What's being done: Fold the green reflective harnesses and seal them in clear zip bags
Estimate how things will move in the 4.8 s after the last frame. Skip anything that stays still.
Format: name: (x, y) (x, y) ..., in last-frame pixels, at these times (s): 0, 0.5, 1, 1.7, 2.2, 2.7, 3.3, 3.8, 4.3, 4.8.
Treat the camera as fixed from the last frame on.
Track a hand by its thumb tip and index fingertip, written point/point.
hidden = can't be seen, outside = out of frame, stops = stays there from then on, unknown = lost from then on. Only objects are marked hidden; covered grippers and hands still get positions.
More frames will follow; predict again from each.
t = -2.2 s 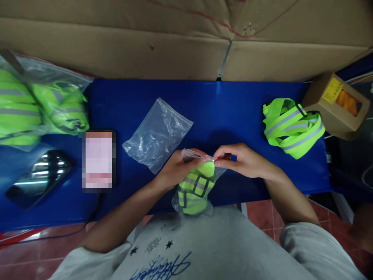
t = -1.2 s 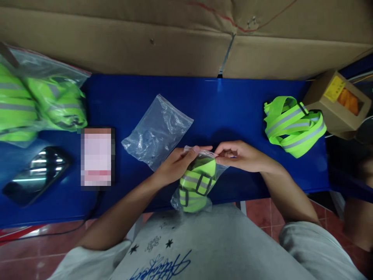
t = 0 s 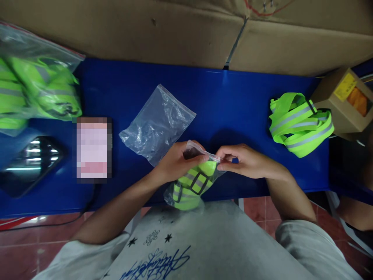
zip bag with folded green harness: (193, 181) (193, 181) (196, 180) (197, 181) (180, 123) (165, 112) (139, 93) stops
green reflective harness: (301, 124) (301, 124) (301, 124) (301, 124) (297, 119) (281, 111) (225, 149) (208, 141) (210, 149) (213, 160)
left hand: (211, 158)/(207, 158) (211, 156)/(206, 157) (208, 150)/(208, 154) (203, 146)/(200, 159) (188, 127)/(165, 98) unknown
right hand: (216, 169)/(216, 166) (215, 162)/(219, 164) (211, 158)/(213, 159) (209, 159)/(212, 160) (281, 127)/(286, 108) (277, 126)/(287, 109) (243, 150)/(242, 157) (232, 168)/(221, 156) (253, 162)/(265, 135) (217, 167)/(217, 147)

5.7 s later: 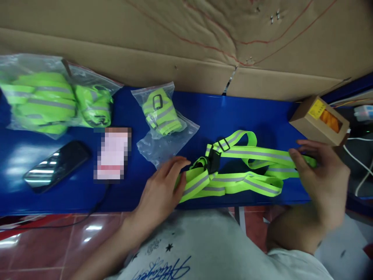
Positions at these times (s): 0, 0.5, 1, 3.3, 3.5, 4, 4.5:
green reflective harness: (233, 166) (234, 169) (228, 171) (219, 164) (217, 166) (215, 169) (215, 167)
left hand: (184, 174)/(191, 164) (186, 168)/(201, 160) (216, 165)/(217, 155) (170, 158)/(183, 138) (205, 165)/(227, 159) (208, 169)/(231, 161) (208, 170)/(231, 164)
right hand: (294, 152)/(296, 142) (223, 161)/(208, 152) (218, 169)/(217, 149) (279, 168)/(293, 140) (231, 181)/(226, 156) (224, 182)/(218, 160) (227, 185)/(220, 165)

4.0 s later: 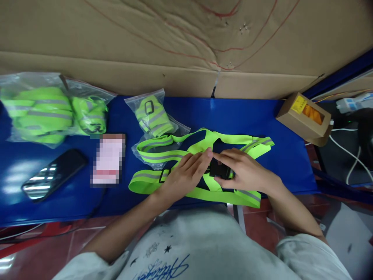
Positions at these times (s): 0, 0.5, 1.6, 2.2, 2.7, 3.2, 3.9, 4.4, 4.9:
green reflective harness: (205, 165) (204, 163) (203, 164) (204, 165) (204, 165) (203, 164) (208, 167) (206, 155) (203, 157)
left hand: (198, 166)/(215, 154) (199, 167)/(215, 157) (196, 165)/(210, 155) (195, 162)/(211, 152) (199, 166)/(214, 157) (202, 169)/(224, 163) (204, 197)/(201, 183) (190, 165)/(208, 151) (199, 155)/(207, 138)
right hand: (215, 178)/(209, 157) (217, 180)/(210, 162) (213, 179)/(206, 157) (215, 176)/(209, 158) (212, 176)/(207, 161) (204, 173)/(196, 152) (221, 199)/(208, 137) (219, 156)/(216, 157) (224, 148)/(218, 156)

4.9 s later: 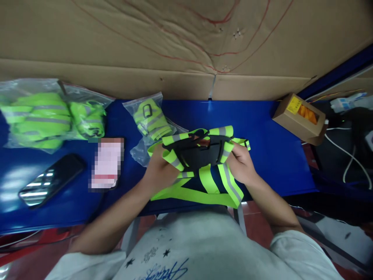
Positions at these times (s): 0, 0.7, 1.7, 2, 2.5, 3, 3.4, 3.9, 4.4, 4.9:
green reflective harness: (201, 159) (199, 159) (209, 144) (203, 144) (204, 141) (205, 136) (205, 128) (210, 128) (204, 139) (201, 130)
left hand: (197, 157)/(204, 140) (210, 157)/(204, 139) (197, 118)/(227, 130) (203, 116)/(218, 126) (212, 132)/(213, 111) (197, 112)/(221, 123) (213, 126)/(215, 118) (222, 150)/(230, 134) (181, 116)/(211, 105) (206, 128)/(194, 98)
right hand: (221, 149)/(216, 157) (211, 157)/(210, 130) (227, 120)/(212, 111) (221, 128)/(199, 113) (207, 123)/(205, 98) (219, 112)/(208, 105) (213, 120)/(210, 95) (216, 121)/(220, 103) (219, 129)/(203, 120) (202, 136)/(201, 94)

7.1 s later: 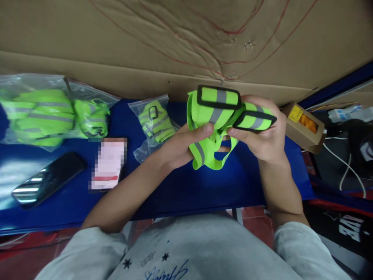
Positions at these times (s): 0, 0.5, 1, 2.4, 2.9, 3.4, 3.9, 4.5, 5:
green reflective harness: (221, 121) (218, 134) (215, 125) (243, 163) (237, 174) (228, 171) (215, 163) (212, 171) (210, 176)
clear zip bag: (151, 149) (151, 149) (151, 149) (188, 180) (191, 180) (189, 183) (181, 180) (180, 181) (183, 183)
left hand: (213, 124)/(228, 126) (223, 143)/(228, 129) (222, 156)/(225, 126) (204, 192)/(200, 177) (218, 197)/(219, 163) (219, 200)/(217, 165) (215, 187)/(203, 156) (212, 186)/(204, 152) (210, 192)/(207, 152)

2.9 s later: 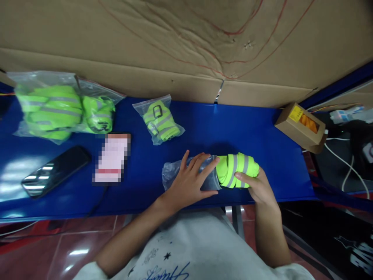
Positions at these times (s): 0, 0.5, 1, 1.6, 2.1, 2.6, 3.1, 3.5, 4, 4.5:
green reflective harness: (237, 170) (227, 167) (215, 159) (211, 166) (210, 171) (210, 169) (209, 172) (206, 168) (201, 163) (186, 170)
clear zip bag: (191, 175) (189, 178) (181, 175) (180, 175) (183, 179) (183, 174) (186, 175) (187, 172) (186, 168) (186, 163)
left hand: (217, 193)/(218, 159) (218, 195)/(217, 161) (214, 184)/(203, 152) (211, 182)/(204, 148) (210, 188)/(207, 148) (211, 178)/(212, 147) (212, 180)/(214, 145) (211, 176)/(212, 143) (212, 166)/(212, 134) (215, 157)/(202, 121)
right hand: (235, 173)/(236, 159) (224, 171)/(225, 154) (210, 163)/(217, 147) (206, 177)/(208, 159) (205, 175)/(203, 168) (208, 180)/(202, 159) (205, 166)/(199, 165) (209, 168)/(209, 163) (217, 169)/(205, 153) (213, 169)/(208, 155)

